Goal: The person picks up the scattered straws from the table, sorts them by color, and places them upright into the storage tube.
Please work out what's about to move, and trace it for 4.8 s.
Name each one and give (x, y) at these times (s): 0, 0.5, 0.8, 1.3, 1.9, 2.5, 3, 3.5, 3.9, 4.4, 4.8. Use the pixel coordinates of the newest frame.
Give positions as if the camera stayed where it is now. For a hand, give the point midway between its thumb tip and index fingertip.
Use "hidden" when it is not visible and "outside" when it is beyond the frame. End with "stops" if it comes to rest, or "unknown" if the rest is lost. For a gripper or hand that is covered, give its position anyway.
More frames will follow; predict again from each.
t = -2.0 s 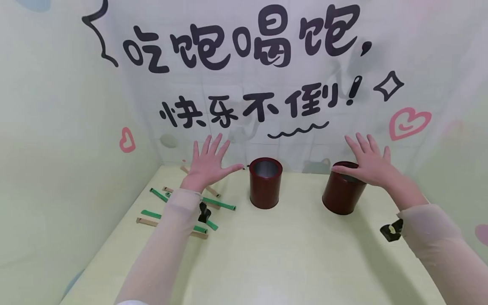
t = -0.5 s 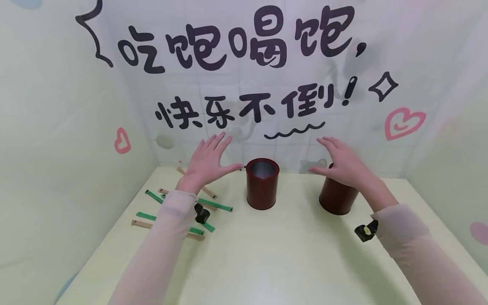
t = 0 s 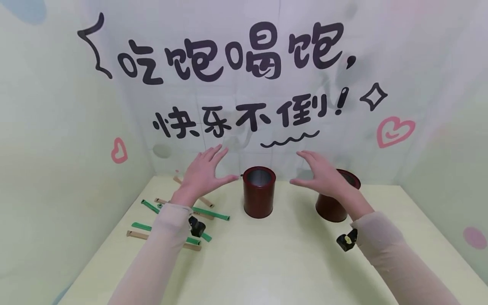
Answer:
left hand: (226, 162) (223, 163) (222, 164) (222, 168) (221, 173) (204, 183) (186, 191) (168, 203) (169, 204) (187, 201) (187, 206)
right hand: (287, 166) (277, 170) (274, 172) (270, 175) (263, 175) (258, 176) (256, 176) unknown

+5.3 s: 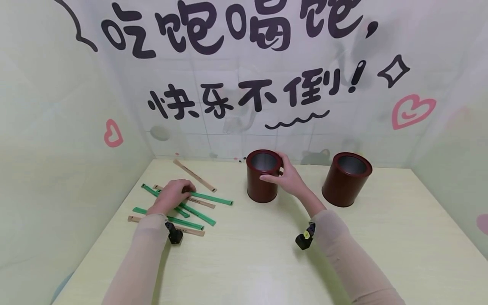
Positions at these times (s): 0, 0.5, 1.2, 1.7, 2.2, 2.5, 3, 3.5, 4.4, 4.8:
green wrapped straw: (204, 197) (209, 183) (224, 154) (233, 124) (254, 149) (272, 153) stops
green wrapped straw: (156, 194) (156, 194) (156, 194) (156, 194) (156, 194) (156, 194) (156, 194) (156, 194) (161, 204) (162, 202)
left hand: (186, 193) (190, 182) (210, 156) (229, 140) (245, 142) (233, 144) (198, 148) (156, 164) (152, 196) (154, 196)

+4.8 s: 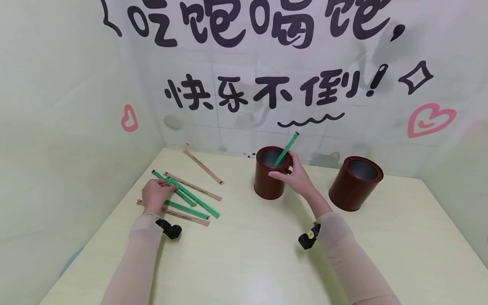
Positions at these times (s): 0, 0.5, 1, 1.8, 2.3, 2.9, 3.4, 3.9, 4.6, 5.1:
green wrapped straw: (175, 189) (170, 187) (167, 179) (215, 133) (267, 119) (275, 133) (268, 148) stops
green wrapped straw: (193, 197) (193, 197) (193, 197) (193, 197) (193, 197) (193, 197) (193, 197) (193, 197) (193, 197) (209, 200)
left hand: (165, 184) (161, 186) (162, 172) (206, 131) (256, 120) (263, 128) (237, 133) (196, 149) (179, 186) (185, 188)

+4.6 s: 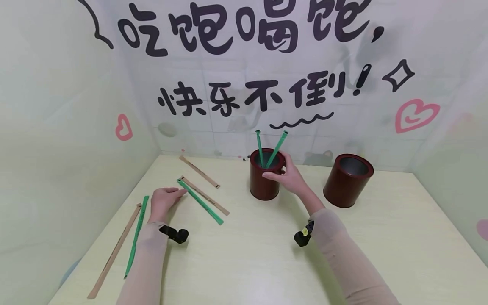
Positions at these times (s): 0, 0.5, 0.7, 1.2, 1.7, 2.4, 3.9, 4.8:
green wrapped straw: (200, 201) (198, 201) (198, 202) (186, 205) (186, 200) (204, 166) (258, 154) (254, 150)
left hand: (176, 191) (181, 193) (183, 196) (181, 199) (181, 189) (195, 160) (244, 145) (213, 152)

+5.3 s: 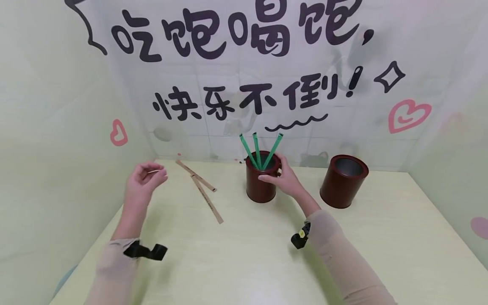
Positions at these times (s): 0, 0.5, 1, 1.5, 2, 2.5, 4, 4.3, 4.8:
green wrapped straw: (133, 241) (133, 241) (133, 241) (133, 240) (140, 230) (153, 208) (235, 118) (243, 122) (246, 156)
left hand: (157, 170) (109, 214) (113, 245) (122, 251) (127, 246) (139, 224) (228, 147) (242, 149) (239, 148)

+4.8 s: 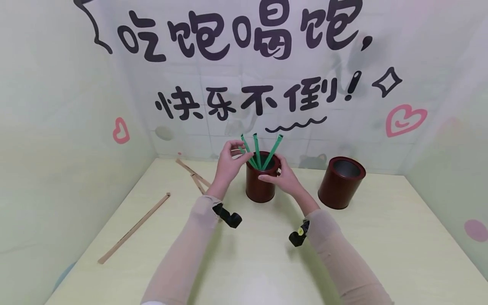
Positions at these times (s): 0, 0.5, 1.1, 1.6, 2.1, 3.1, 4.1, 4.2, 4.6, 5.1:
brown paper-wrapped straw: (135, 228) (135, 228) (135, 228) (135, 228) (135, 228) (135, 227) (161, 172) (166, 168) (194, 149) (222, 137)
dark red storage tube: (342, 182) (342, 182) (342, 182) (342, 182) (342, 182) (341, 183) (323, 183) (320, 183) (308, 184) (302, 185)
left hand: (240, 148) (223, 147) (194, 152) (173, 159) (152, 169) (106, 237) (141, 207) (147, 201) (180, 183) (219, 171)
right hand: (260, 163) (273, 157) (307, 146) (346, 145) (361, 155) (351, 168) (329, 169) (325, 169) (312, 171) (305, 171)

